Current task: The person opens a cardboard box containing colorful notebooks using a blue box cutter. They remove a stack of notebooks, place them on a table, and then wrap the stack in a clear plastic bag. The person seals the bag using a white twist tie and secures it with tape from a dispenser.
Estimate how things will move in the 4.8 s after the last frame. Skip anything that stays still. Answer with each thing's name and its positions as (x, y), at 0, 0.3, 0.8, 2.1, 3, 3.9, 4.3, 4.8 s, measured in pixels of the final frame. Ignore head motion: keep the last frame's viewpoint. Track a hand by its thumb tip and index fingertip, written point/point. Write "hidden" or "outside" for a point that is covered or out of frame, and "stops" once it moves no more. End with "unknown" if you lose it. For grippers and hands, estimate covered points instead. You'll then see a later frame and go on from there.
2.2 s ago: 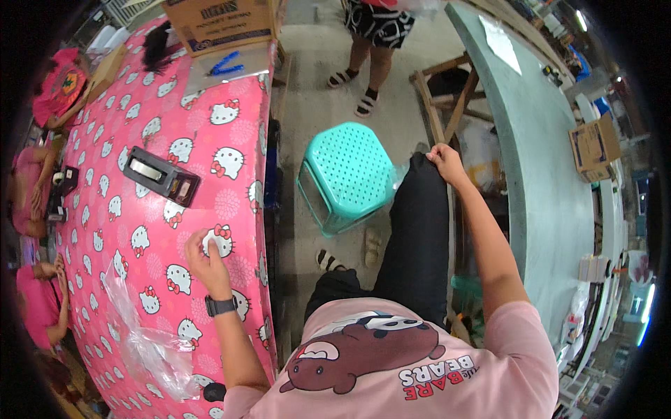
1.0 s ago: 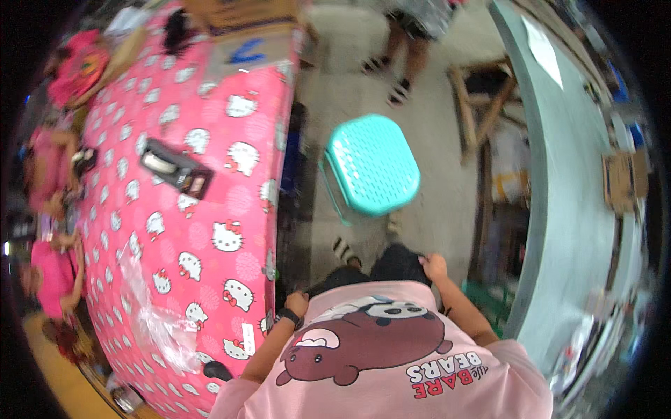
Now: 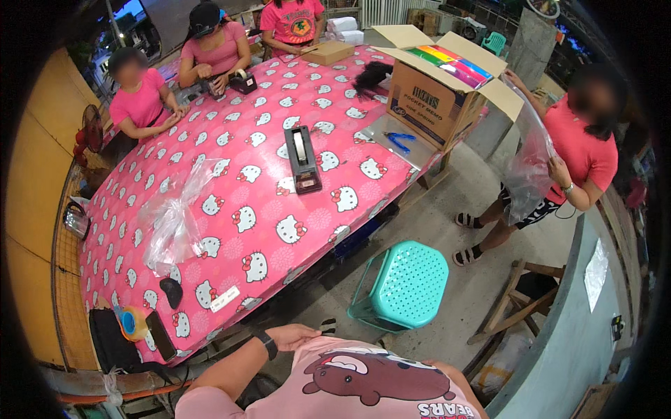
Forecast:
turquoise plastic stool: (406, 285) (406, 285) (406, 285) (406, 282) (374, 320) (403, 298) stops
left hand: (321, 332)/(326, 341) (305, 336)/(305, 341) (278, 317)/(280, 315) (287, 271)/(281, 260) (286, 271)/(284, 261) (283, 266)/(274, 255) (269, 263)/(261, 255) (268, 261)/(261, 257)
right hand: (414, 363)/(409, 366) (402, 364)/(403, 365) (392, 368)/(393, 368) (415, 308)/(408, 314) (361, 352)/(361, 354) (353, 271)/(354, 269) (369, 267)/(367, 266) (378, 273)/(375, 272)

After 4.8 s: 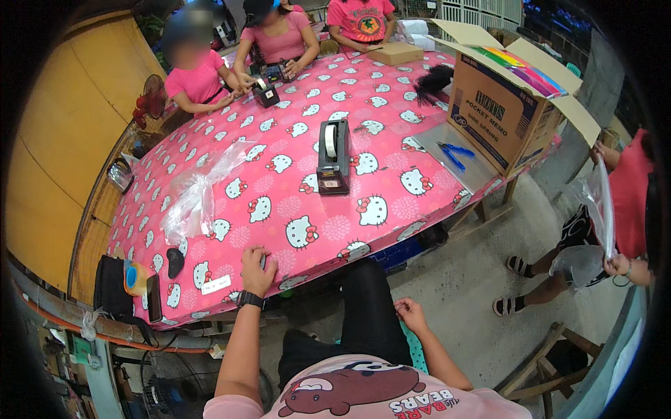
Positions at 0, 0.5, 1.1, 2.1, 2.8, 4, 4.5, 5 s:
clear plastic bag: (192, 207) (192, 207) (192, 207) (251, 293) (257, 291) (306, 289) (295, 312) (395, 288)
left hand: (273, 261)/(267, 254) (270, 259)/(265, 252) (273, 262)/(263, 251) (304, 341)/(304, 333) (305, 357)/(289, 342) (262, 296)/(250, 287) (313, 315)/(297, 301) (380, 299)/(367, 288)
right hand: (398, 307)/(395, 305) (416, 254)/(414, 252) (352, 225)/(352, 224) (350, 212)/(352, 211) (257, 288)/(257, 283) (335, 238)/(337, 235) (321, 322)/(325, 316) (421, 247)/(417, 254)

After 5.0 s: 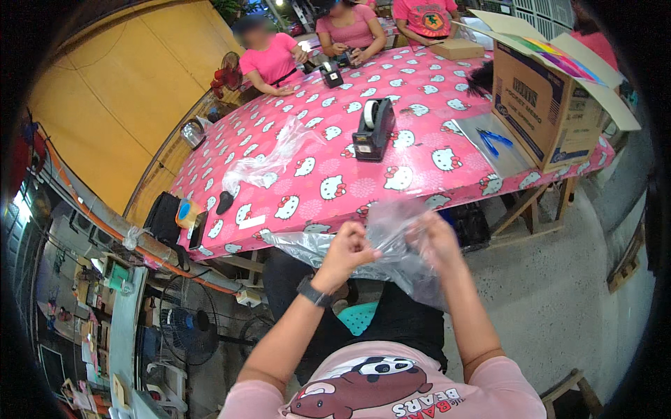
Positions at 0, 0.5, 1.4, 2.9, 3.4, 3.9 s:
clear plastic bag: (396, 246) (486, 254) (485, 241) (478, 252) (485, 254) (414, 241)
left hand: (376, 249)/(366, 235) (423, 239)/(418, 228) (418, 275)/(401, 262) (424, 220)/(428, 216) (422, 228)/(442, 209) (356, 228)/(360, 229)
right hand: (431, 213)/(426, 219) (560, 237)/(556, 235) (479, 187)/(479, 187) (526, 275)/(529, 270) (539, 273)/(536, 271) (420, 273)/(417, 275)

